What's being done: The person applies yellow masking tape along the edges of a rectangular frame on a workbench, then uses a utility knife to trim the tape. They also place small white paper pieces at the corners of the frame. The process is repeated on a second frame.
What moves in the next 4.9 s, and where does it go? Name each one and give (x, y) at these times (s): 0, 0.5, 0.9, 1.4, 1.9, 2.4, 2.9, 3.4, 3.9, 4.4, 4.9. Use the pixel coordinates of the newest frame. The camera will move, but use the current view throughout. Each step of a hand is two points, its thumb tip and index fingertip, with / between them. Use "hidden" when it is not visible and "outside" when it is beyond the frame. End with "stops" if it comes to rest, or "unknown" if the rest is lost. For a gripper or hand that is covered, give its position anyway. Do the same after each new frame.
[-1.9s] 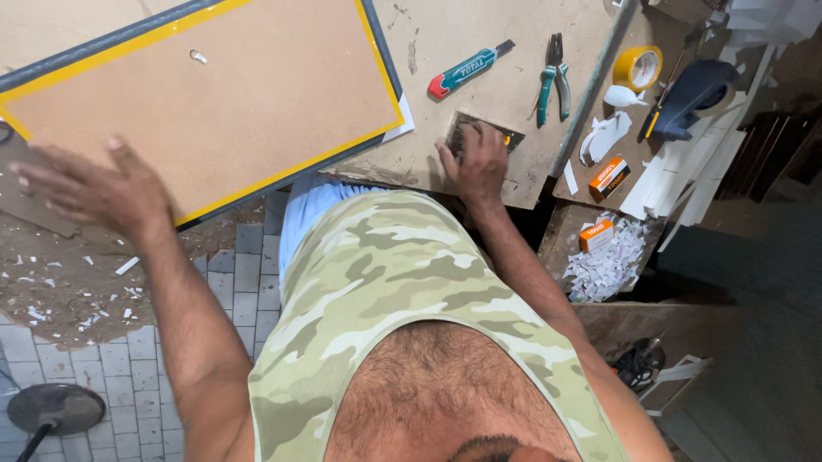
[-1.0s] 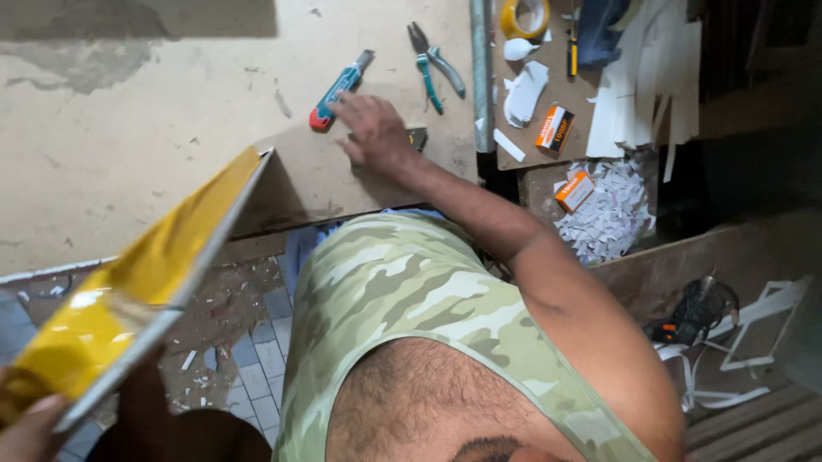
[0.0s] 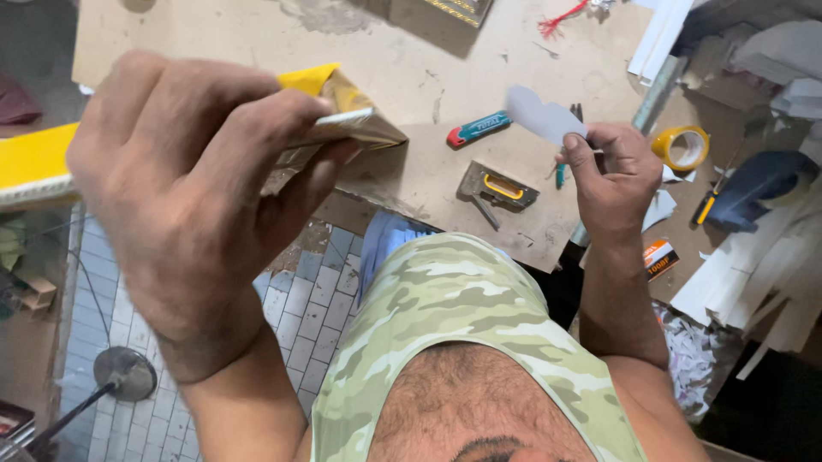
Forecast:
picture frame with yellow taped edges: (289, 115) (206, 160) (134, 165) (216, 258) (260, 170) (282, 130) (291, 135) (300, 140) (297, 142) (296, 138) (236, 109)
metal staple gun with yellow handle: (496, 191) (496, 191) (496, 191) (496, 191) (496, 191) (496, 191) (461, 161) (441, 174) (455, 178) (509, 168) (509, 168)
white paper corner piece: (546, 118) (326, 107) (348, 121) (357, 306) (374, 235) (393, 158) (396, 155) (395, 157) (393, 155) hidden hidden
left hand: (320, 161)/(288, 118) (295, 158)/(232, 94) (318, 152)/(291, 119) (330, 329)/(323, 308) (306, 278)/(307, 235) (391, 198)/(389, 154) (399, 172)/(389, 156) (394, 169)/(389, 154) (383, 168)/(363, 128) (250, 155)/(230, 150) (245, 112)/(235, 116)
right hand: (574, 142)/(581, 138) (393, 118)/(415, 81) (383, 127)/(424, 104) (355, 340)/(369, 276) (390, 238)/(390, 230) (407, 174)/(402, 168) (440, 182)/(452, 155) (413, 181)/(432, 177) (416, 180)/(437, 173) (375, 187)/(357, 161) (447, 149)/(451, 116)

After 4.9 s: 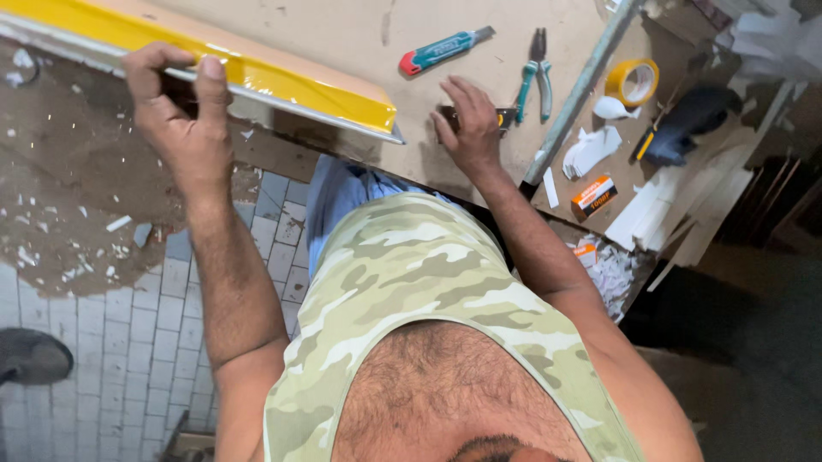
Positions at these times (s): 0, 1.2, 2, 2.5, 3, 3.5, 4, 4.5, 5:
picture frame with yellow taped edges: (193, 62) (310, 32) (365, 35) (352, 32) (314, 54) (270, 96) (203, 66) (195, 73) (190, 82)
metal staple gun with yellow handle: (478, 122) (478, 122) (478, 122) (478, 122) (478, 122) (478, 122) (478, 122) (471, 133) (413, 144)
white paper corner piece: hidden (611, 139) (502, 80) (510, 83) (504, 128) (439, 157) (396, 110) stops
left hand: (209, 68)/(188, 70) (459, 102)/(454, 83) (496, 81)/(507, 48) (487, 81)/(496, 62) (469, 139)/(490, 105) (266, 163)/(273, 143) (350, 151)/(362, 96) (383, 130)/(388, 104) (385, 128)/(388, 106)
right hand: (439, 118)/(449, 82) (594, 148)/(597, 150) (485, 99)/(499, 95) (496, 95)/(523, 93) (477, 138)/(498, 122) (445, 166)/(450, 161) (403, 124)/(402, 120) (437, 152)/(466, 112) (412, 148)/(424, 144)

